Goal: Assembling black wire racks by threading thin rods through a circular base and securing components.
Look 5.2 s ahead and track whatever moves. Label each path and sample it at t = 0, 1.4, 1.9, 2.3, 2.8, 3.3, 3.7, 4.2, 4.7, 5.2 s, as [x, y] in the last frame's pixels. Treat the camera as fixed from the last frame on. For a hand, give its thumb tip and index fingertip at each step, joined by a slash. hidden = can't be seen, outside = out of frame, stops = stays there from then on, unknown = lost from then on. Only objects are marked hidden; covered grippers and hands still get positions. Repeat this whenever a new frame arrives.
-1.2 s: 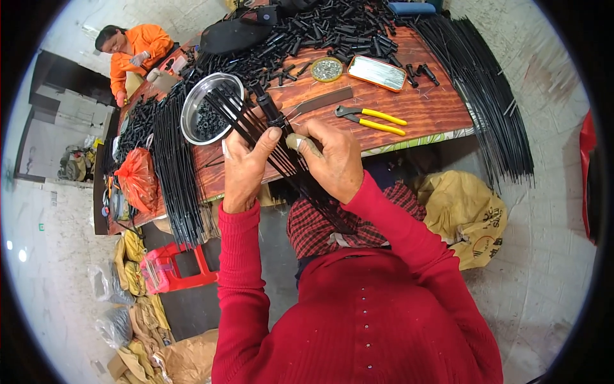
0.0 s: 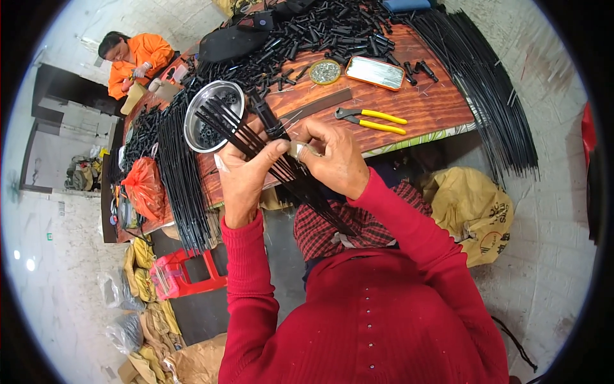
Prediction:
black rod bundle with plastic hub: [276, 161] [280, 154] [281, 154] [284, 150] [282, 155] [283, 155] [278, 156] [279, 160] [281, 159] [276, 157]
left hand: [282, 138]/[272, 118] [284, 140]/[275, 115] [282, 136]/[274, 118] [283, 133]/[275, 112] [291, 135]/[279, 117] [291, 130]/[284, 112] [288, 140]/[277, 117] [289, 146]/[277, 120] [287, 137]/[279, 111] [275, 145]/[273, 118]
right hand: [298, 146]/[305, 144] [300, 146]/[305, 138] [301, 149]/[302, 136] [308, 145]/[304, 134] [302, 145]/[307, 138] [301, 146]/[306, 141] [295, 153]/[299, 145] [294, 153]/[296, 147] [298, 150]/[299, 145] [292, 160]/[296, 148]

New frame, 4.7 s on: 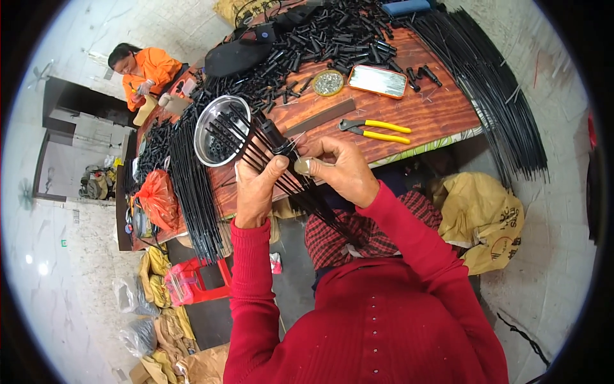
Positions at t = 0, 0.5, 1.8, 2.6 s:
black rod bundle with plastic hub: [285, 175] [280, 172] [279, 175] [273, 182]
left hand: [288, 155]/[281, 128] [277, 162]/[277, 135] [278, 166]/[273, 139] [255, 174]/[252, 144]
right hand: [301, 165]/[303, 160] [295, 175]/[299, 164] [303, 178]/[303, 162] [298, 179]/[294, 166]

